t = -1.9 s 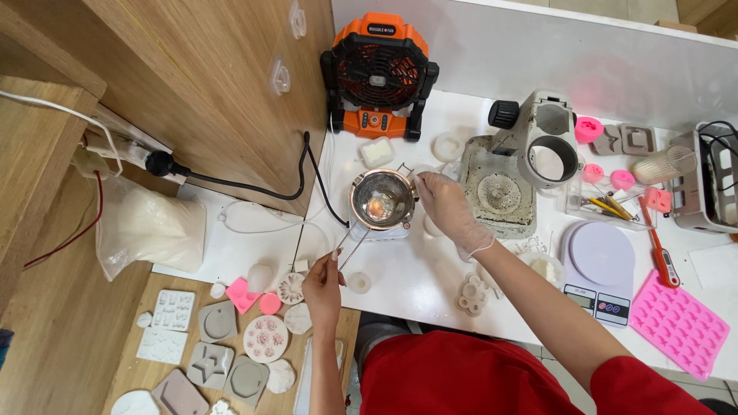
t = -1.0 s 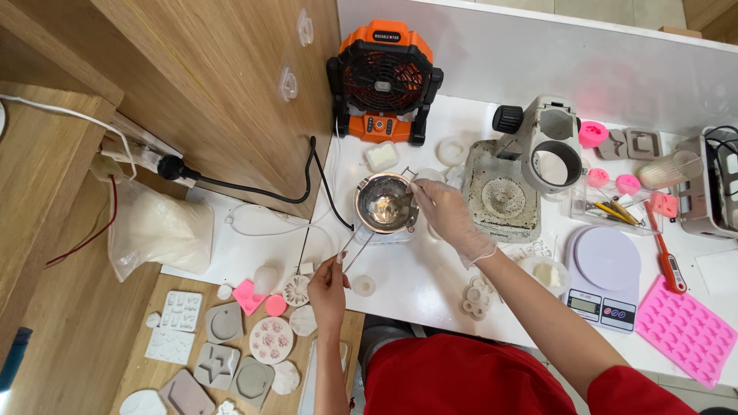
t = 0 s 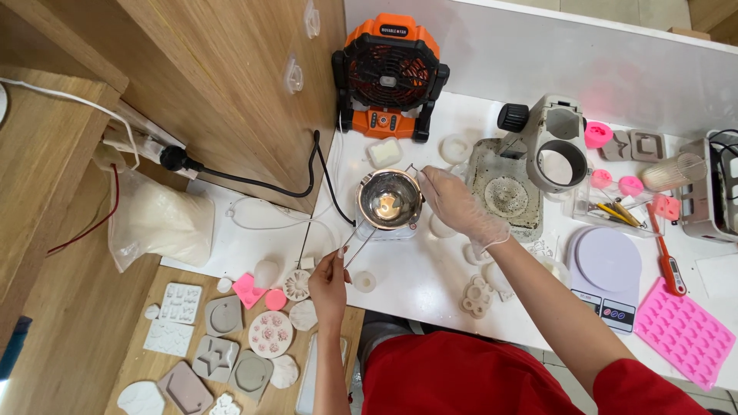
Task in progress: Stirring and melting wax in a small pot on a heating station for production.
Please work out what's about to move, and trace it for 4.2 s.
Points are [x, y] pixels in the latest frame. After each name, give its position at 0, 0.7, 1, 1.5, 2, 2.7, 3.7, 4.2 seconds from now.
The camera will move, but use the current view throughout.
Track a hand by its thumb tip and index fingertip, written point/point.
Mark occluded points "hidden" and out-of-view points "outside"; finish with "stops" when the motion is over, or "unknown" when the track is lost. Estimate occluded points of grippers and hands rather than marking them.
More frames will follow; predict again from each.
gold metal stirring spoon: [420, 190] [417, 192] [413, 194] [417, 189] [418, 192] [403, 189] [398, 191] [416, 186]
right hand: [417, 172]/[424, 190] [421, 174]/[420, 190] [417, 182]/[414, 188] [425, 177]/[417, 180] [426, 178]/[419, 186] [414, 180]/[408, 184] [406, 184]/[401, 188] [422, 175]/[418, 182]

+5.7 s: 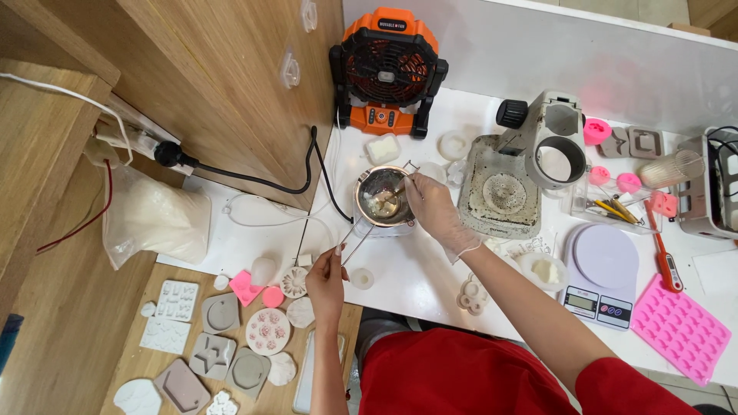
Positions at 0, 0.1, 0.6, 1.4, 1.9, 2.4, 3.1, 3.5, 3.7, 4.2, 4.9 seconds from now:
gold metal stirring spoon: [397, 190] [400, 195] [415, 187] [406, 189] [415, 183] [405, 190] [401, 190] [406, 184] [404, 183] [398, 187] [410, 183]
right hand: [407, 182]/[403, 188] [409, 185]/[406, 189] [423, 176]/[416, 183] [419, 176]/[414, 183] [423, 174]/[419, 180] [411, 181]/[409, 187] [407, 184]/[405, 180] [414, 181]/[413, 178] [413, 179]/[410, 179] [405, 185]/[400, 184] [418, 177]/[415, 178]

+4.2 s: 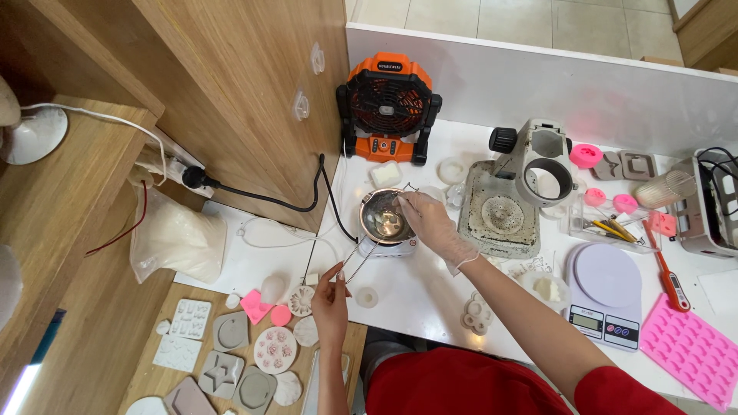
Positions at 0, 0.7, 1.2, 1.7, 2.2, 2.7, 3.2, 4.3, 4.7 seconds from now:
gold metal stirring spoon: [395, 206] [406, 203] [400, 208] [406, 207] [415, 205] [410, 202] [410, 203] [401, 206] [401, 208]
right hand: [402, 204]/[397, 204] [413, 197]/[411, 198] [411, 203]/[407, 204] [414, 202]/[410, 201] [424, 195]/[418, 202] [417, 198]/[412, 204] [415, 192]/[411, 197] [405, 200]/[404, 198] [406, 201]/[405, 199]

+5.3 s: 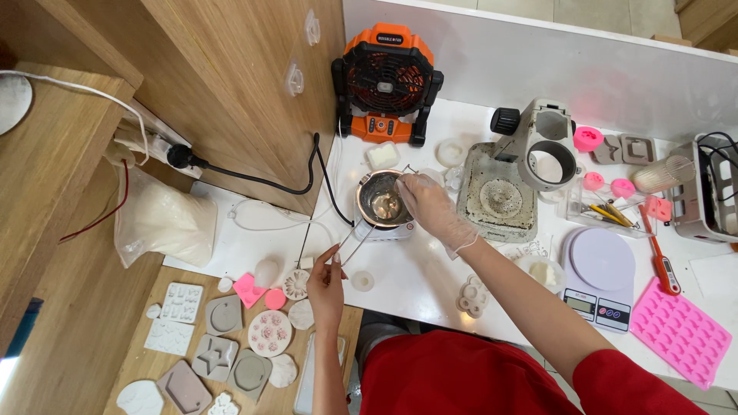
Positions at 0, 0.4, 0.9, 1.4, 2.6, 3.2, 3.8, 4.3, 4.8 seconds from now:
gold metal stirring spoon: [395, 190] [400, 189] [403, 194] [394, 194] [409, 187] [400, 198] [394, 192] [413, 192] [401, 198]
right hand: [399, 186]/[399, 184] [404, 180]/[404, 178] [406, 184]/[406, 179] [396, 186]/[396, 186] [414, 181]/[412, 184] [404, 200]/[406, 199] [396, 188]/[397, 192] [420, 181]/[416, 188] [406, 191]/[406, 190]

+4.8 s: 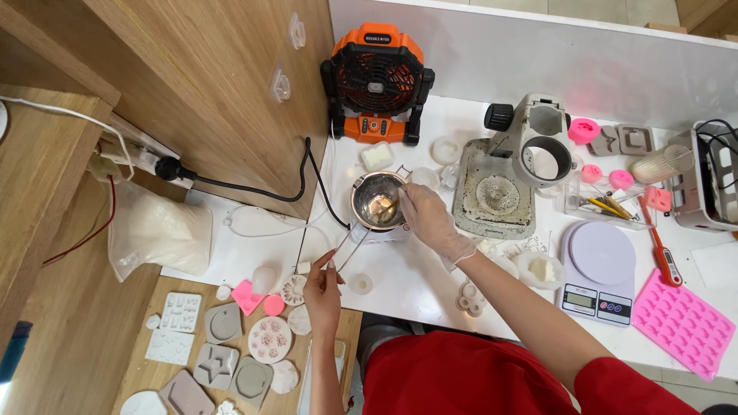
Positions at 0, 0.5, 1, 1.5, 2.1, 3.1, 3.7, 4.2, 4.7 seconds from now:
gold metal stirring spoon: [394, 202] [398, 186] [408, 189] [388, 196] [380, 198] [397, 197] [405, 190] [409, 193] [402, 189]
left hand: [330, 264]/[334, 251] [331, 264]/[335, 252] [330, 264]/[334, 252] [329, 263]/[333, 251] [328, 264]/[332, 252] [328, 264]/[332, 252] [329, 265]/[333, 252] [326, 265]/[330, 253] [369, 251]/[348, 227]
right hand: [399, 194]/[398, 193] [408, 175]/[402, 181] [411, 179]/[410, 186] [393, 191]/[392, 192] [386, 195]/[385, 193] [409, 182]/[401, 191] [411, 178]/[402, 187] [417, 180]/[408, 191] [410, 185]/[399, 192]

